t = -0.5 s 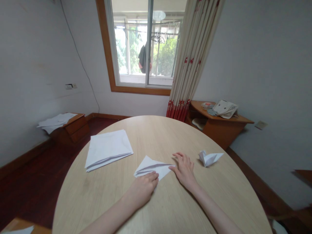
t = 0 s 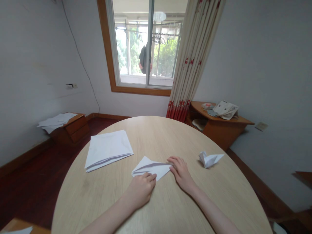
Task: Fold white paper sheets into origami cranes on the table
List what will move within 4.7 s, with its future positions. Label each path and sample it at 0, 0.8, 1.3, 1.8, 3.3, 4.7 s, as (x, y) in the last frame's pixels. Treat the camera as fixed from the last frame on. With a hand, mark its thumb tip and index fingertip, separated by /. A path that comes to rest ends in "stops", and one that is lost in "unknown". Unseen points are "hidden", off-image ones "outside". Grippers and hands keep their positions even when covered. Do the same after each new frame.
partly folded white origami paper: (153, 170) (155, 174) (156, 174) (156, 174) (156, 174) (157, 179)
left hand: (151, 185)/(157, 185) (153, 178)/(157, 180) (149, 177)/(157, 166) (154, 179)/(155, 166) (156, 183)/(158, 177) (156, 179)/(155, 182)
right hand: (171, 166)/(167, 161) (162, 176)/(155, 168) (162, 177)/(155, 167) (160, 177)/(157, 165) (163, 177)/(158, 167) (163, 174)/(164, 179)

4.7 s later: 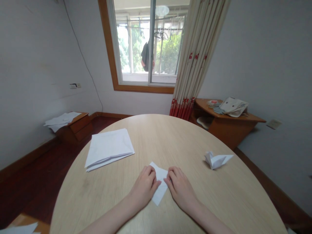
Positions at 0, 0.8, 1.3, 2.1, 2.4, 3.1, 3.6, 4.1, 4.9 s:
left hand: (158, 180)/(157, 184) (159, 182)/(156, 182) (156, 184)/(157, 180) (152, 186)/(156, 183) (152, 185)/(159, 185) (155, 184)/(165, 186) (155, 182)/(159, 185) (151, 183)/(155, 187) (154, 178)/(156, 179)
right hand: (166, 176)/(166, 180) (166, 180)/(167, 181) (169, 180)/(168, 181) (175, 181)/(172, 181) (173, 180)/(165, 177) (175, 184)/(158, 174) (170, 187)/(160, 177) (168, 194)/(161, 189) (166, 187)/(157, 179)

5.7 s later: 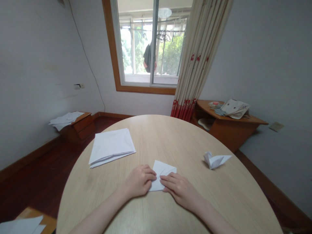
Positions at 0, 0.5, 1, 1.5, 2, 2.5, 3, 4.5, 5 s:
partly folded white origami paper: (159, 177) (160, 177) (160, 180) (160, 199) (159, 202) (158, 204) (158, 206) stops
left hand: (149, 181)/(158, 182) (150, 183)/(158, 187) (149, 196)/(160, 186) (151, 213)/(160, 200) (151, 231)/(158, 208) outside/(156, 216) outside/(162, 219) outside/(159, 221) (158, 232)/(157, 214)
right hand: (164, 188)/(158, 183) (162, 184)/(161, 186) (162, 185)/(157, 180) (165, 202)/(157, 198) (166, 208)/(159, 212) (163, 203)/(159, 210) (163, 204)/(159, 207) (175, 202)/(155, 200) (176, 214)/(153, 201)

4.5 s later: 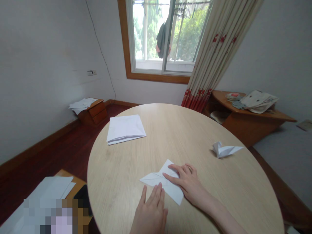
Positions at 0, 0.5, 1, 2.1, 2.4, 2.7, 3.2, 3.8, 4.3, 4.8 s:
partly folded white origami paper: (165, 180) (163, 181) (165, 183) (165, 184) (166, 185) (169, 189) (172, 186) (174, 186) (167, 189) (162, 184)
left hand: (164, 207)/(166, 190) (164, 197)/(164, 185) (163, 196)/(163, 181) (159, 191)/(163, 182) (159, 193)/(163, 182) (160, 194)/(165, 180) (165, 197)/(171, 190) (181, 205)/(180, 181) (157, 186)/(161, 186) (150, 192)/(160, 184)
right hand: (180, 179)/(163, 175) (180, 188)/(160, 176) (175, 187)/(162, 180) (168, 181)/(162, 173) (167, 176)/(164, 172) (169, 177)/(172, 173) (173, 174)/(177, 176) (173, 177)/(176, 183) (171, 180)/(165, 182) (166, 189)/(156, 174)

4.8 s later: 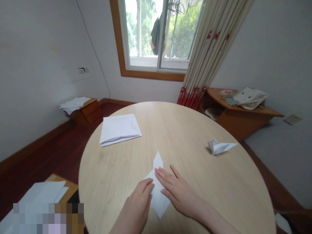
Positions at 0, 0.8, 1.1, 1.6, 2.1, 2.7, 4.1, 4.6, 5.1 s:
partly folded white origami paper: (158, 185) (161, 186) (162, 185) (162, 183) (160, 177) (161, 178) (162, 181) stops
left hand: (146, 195)/(156, 186) (161, 197)/(153, 196) (157, 199)/(154, 195) (156, 185)/(152, 176) (154, 166)/(154, 161) (155, 161)/(154, 168) (151, 169)/(159, 169) (147, 169)/(156, 158) (147, 174)/(155, 159)
right hand: (162, 190)/(152, 175) (165, 208)/(155, 176) (173, 192)/(156, 177) (172, 180)/(158, 173) (166, 166)/(164, 172) (169, 164)/(164, 158) (169, 168)/(164, 152) stops

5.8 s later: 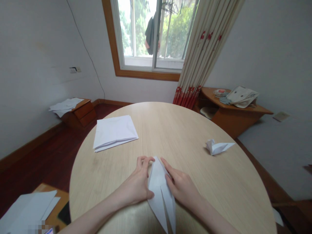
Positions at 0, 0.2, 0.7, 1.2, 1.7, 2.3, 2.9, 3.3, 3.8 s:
partly folded white origami paper: (161, 191) (161, 191) (165, 189) (165, 188) (164, 182) (163, 177) (165, 170) stops
left hand: (150, 195)/(154, 162) (148, 193)/(156, 162) (158, 198)/(157, 199) (162, 208)/(162, 191) (167, 197)/(163, 184) (163, 193)/(166, 176) (154, 180)/(164, 178) (153, 176)/(153, 179) (162, 186)/(152, 180)
right hand: (169, 175)/(160, 157) (169, 175)/(160, 157) (169, 173)/(162, 158) (173, 179)/(162, 156) (171, 171)/(166, 152) (177, 175)/(166, 174) (177, 182)/(169, 185) (167, 180)/(168, 186) (169, 177)/(169, 184)

